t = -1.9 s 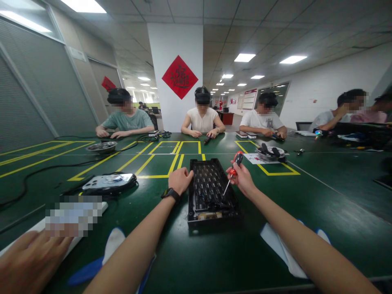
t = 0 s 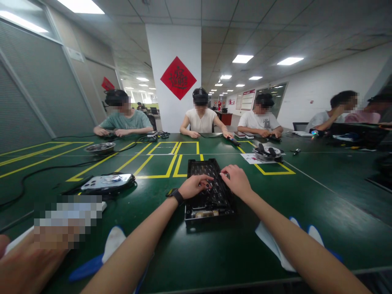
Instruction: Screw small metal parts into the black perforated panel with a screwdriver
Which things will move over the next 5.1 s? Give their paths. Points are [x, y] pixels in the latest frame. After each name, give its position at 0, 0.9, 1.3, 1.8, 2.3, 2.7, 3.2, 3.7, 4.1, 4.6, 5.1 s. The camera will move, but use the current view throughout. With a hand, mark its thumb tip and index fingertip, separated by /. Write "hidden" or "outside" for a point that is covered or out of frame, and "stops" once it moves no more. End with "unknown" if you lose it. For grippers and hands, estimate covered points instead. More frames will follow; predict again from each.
red and black screwdriver: hidden [229, 183] [229, 183] [229, 183] [229, 183] [229, 183] [229, 183] [230, 183] [230, 182] [222, 159] [217, 161]
left hand: [206, 187]/[214, 180] [194, 176]/[199, 168] stops
right hand: [221, 175]/[222, 176] [209, 190]/[209, 190] [198, 207]/[195, 207] [197, 210]/[195, 212] [198, 210]/[195, 213] [198, 209]/[195, 213] [197, 208]/[194, 210] [220, 175]/[219, 177] [229, 180]/[234, 184] [226, 153]/[221, 157] [217, 165]/[214, 163]

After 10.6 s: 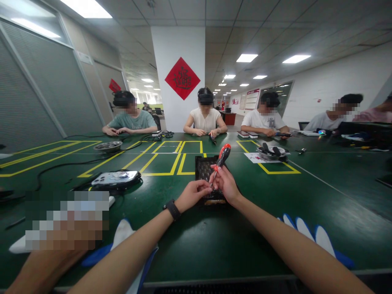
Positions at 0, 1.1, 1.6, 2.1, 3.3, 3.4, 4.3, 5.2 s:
left hand: [212, 191]/[212, 191] [211, 191]/[213, 192] [212, 192]/[212, 191] [212, 190]/[211, 190] [212, 189]/[210, 188] [213, 191]/[209, 189] [208, 183]/[208, 192] [208, 182]/[207, 191]

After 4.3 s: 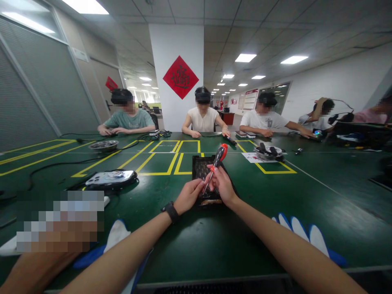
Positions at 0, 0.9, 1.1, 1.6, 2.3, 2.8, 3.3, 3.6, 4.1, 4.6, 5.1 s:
left hand: [204, 183]/[205, 192] [204, 182]/[203, 191] [204, 181]/[203, 190] [203, 179]/[202, 187] [203, 179]/[203, 187] [207, 190]/[205, 192] stops

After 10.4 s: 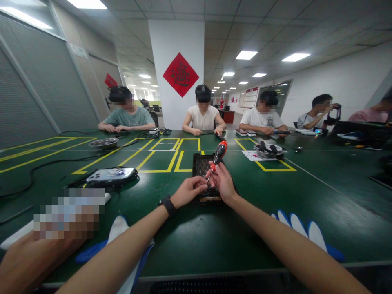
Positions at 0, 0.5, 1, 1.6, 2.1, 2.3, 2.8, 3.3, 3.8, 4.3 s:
red and black screwdriver: [214, 162] [225, 160] [227, 161] [228, 161] [226, 161] [228, 161] [230, 160] [235, 155] [238, 159] [240, 165]
left hand: [208, 187]/[209, 187] [200, 177]/[203, 176] [199, 179]/[200, 176] [202, 183]/[203, 178] [202, 183]/[203, 182] [201, 183]/[204, 180] [208, 181]/[211, 178] [209, 179]/[212, 176] [210, 173]/[212, 174] [210, 176]/[211, 178]
right hand: [218, 166]/[212, 164] [222, 162]/[220, 161] [223, 163]/[223, 164] [225, 161]/[224, 162] [224, 161]/[222, 162] [225, 161]/[224, 161] [227, 160]/[226, 161] [233, 153]/[231, 155] [235, 160]/[233, 156] [235, 166]/[233, 163]

